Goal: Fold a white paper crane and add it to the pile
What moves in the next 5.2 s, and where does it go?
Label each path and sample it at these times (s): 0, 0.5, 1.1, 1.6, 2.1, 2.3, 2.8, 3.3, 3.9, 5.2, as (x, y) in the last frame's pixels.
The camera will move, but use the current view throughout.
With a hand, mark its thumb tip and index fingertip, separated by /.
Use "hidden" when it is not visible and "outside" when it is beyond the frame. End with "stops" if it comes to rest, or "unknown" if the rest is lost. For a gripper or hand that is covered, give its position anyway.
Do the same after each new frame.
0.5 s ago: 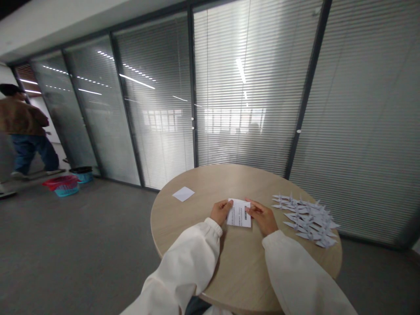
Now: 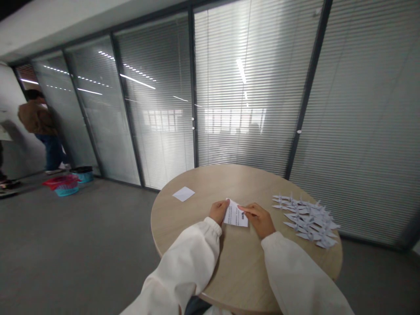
white printed origami paper: (236, 215) (234, 216) (235, 216) (235, 215) (238, 218) (238, 218) (238, 219) (238, 221) stops
left hand: (230, 199)/(233, 209) (229, 198)/(236, 205) (229, 198)/(236, 203) (235, 203)/(236, 205) (240, 207)/(240, 207) (240, 207)/(241, 208) (239, 206)/(238, 211) (239, 206)/(237, 212) (236, 203)/(239, 210) (236, 204)/(236, 215)
right hand: (246, 212)/(240, 207) (245, 215)/(237, 210) (245, 215)/(237, 211) (244, 215)/(236, 212) (242, 212)/(240, 216) (242, 213)/(241, 217) (241, 214)/(240, 219) (240, 215)/(241, 221) (240, 217)/(242, 222) (240, 219)/(241, 224)

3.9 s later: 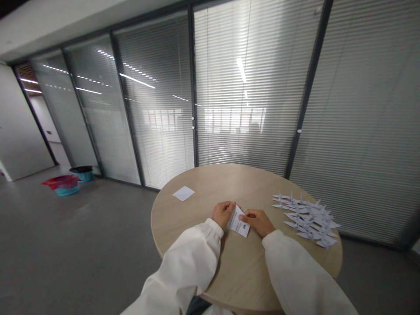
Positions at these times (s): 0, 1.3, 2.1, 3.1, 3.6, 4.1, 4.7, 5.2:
left hand: (236, 203)/(240, 210) (237, 204)/(236, 215) (241, 211)/(238, 214) (240, 208)/(237, 212) (240, 209)/(237, 212) (242, 212)/(239, 214) (239, 208)/(235, 207) (238, 206)/(235, 208)
right hand: (241, 217)/(243, 222) (240, 219)/(241, 225) (241, 217)/(241, 223) (242, 216)/(240, 221) (242, 214)/(241, 218) (243, 216)/(244, 221) (243, 213)/(243, 217) (247, 209)/(245, 213)

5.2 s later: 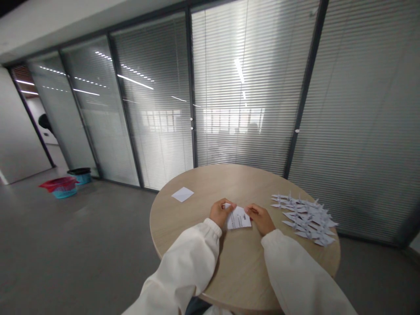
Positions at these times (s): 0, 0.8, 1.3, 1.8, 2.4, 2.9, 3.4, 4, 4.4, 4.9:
white printed origami paper: (239, 218) (242, 218) (241, 223) (233, 211) (233, 209) (237, 210) (240, 210) (240, 211) (243, 212) (243, 207)
left hand: (237, 206)/(234, 208) (241, 212)/(239, 215) (242, 216)/(241, 215) (234, 205)/(234, 208) (233, 204)/(235, 207) (238, 209)/(240, 211) (240, 211)/(243, 212) (242, 213)/(244, 215) (245, 218)/(247, 217) (241, 213)/(237, 208)
right hand: (246, 209)/(244, 213) (249, 206)/(246, 207) (246, 210)/(243, 211) (243, 215)/(237, 211) (239, 220)/(236, 216) (242, 214)/(242, 213) (244, 213)/(246, 214) (244, 213)/(247, 210) (244, 212)/(247, 202) (247, 208)/(249, 201)

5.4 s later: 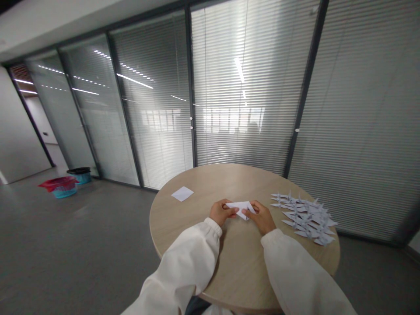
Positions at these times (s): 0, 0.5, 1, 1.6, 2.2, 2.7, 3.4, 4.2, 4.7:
left hand: (239, 209)/(235, 208) (239, 210)/(234, 207) (237, 206)/(236, 204) (237, 205)/(234, 205) (235, 201)/(233, 207) (233, 199)/(231, 205) (234, 200)/(233, 207) (239, 206)/(237, 209) (239, 207)/(235, 211)

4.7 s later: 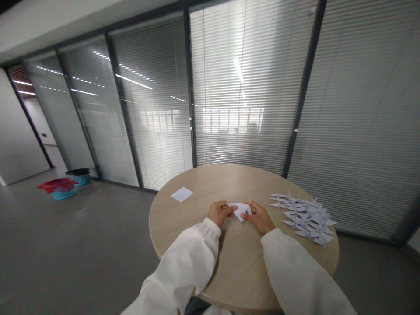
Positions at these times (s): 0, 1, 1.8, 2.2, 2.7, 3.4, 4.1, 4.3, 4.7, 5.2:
white printed origami paper: (240, 211) (240, 211) (241, 215) (241, 212) (242, 210) (243, 211) (245, 213) (243, 214) (245, 219) (244, 214)
left hand: (238, 207)/(234, 211) (239, 210)/(233, 214) (241, 214)/(235, 218) (242, 214)/(238, 219) (243, 215)/(238, 219) (244, 218)/(238, 223) (242, 213)/(240, 218) (240, 210)/(239, 215) (241, 214)/(240, 216) (241, 217)/(242, 207)
right hand: (242, 215)/(243, 206) (242, 214)/(243, 209) (240, 217)/(241, 214) (242, 214)/(242, 212) (243, 212)/(243, 211) (242, 214)/(242, 212) (244, 210)/(243, 210) (244, 210)/(242, 209) (248, 207)/(247, 211) (252, 203)/(247, 208)

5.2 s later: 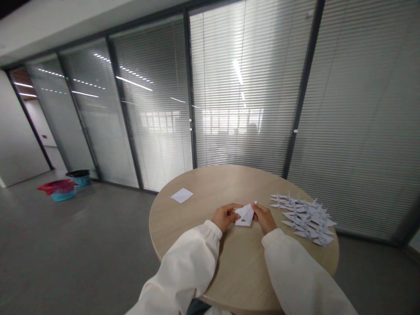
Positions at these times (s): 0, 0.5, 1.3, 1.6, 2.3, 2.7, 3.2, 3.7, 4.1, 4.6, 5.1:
white printed origami paper: (245, 215) (238, 215) (237, 212) (236, 211) (240, 215) (238, 215) (234, 216) (234, 216) (234, 217) (236, 219) (236, 221)
left hand: (241, 218)/(242, 208) (236, 206)/(236, 209) (233, 204)/(233, 205) (231, 202)/(230, 204) (236, 206)/(233, 208) (234, 205)/(234, 207) (231, 202)/(235, 207) (231, 201)/(234, 204) (234, 205)/(232, 207) (238, 208)/(235, 208) (238, 209)/(236, 209)
right hand: (253, 204)/(248, 209) (245, 208)/(244, 209) (243, 216)/(244, 208) (242, 215)/(242, 208) (246, 210)/(244, 204) (246, 211)/(242, 204) (243, 215)/(236, 210) (244, 215)/(236, 210) (245, 216)/(236, 212) (239, 215)/(238, 217) (239, 217)/(239, 219)

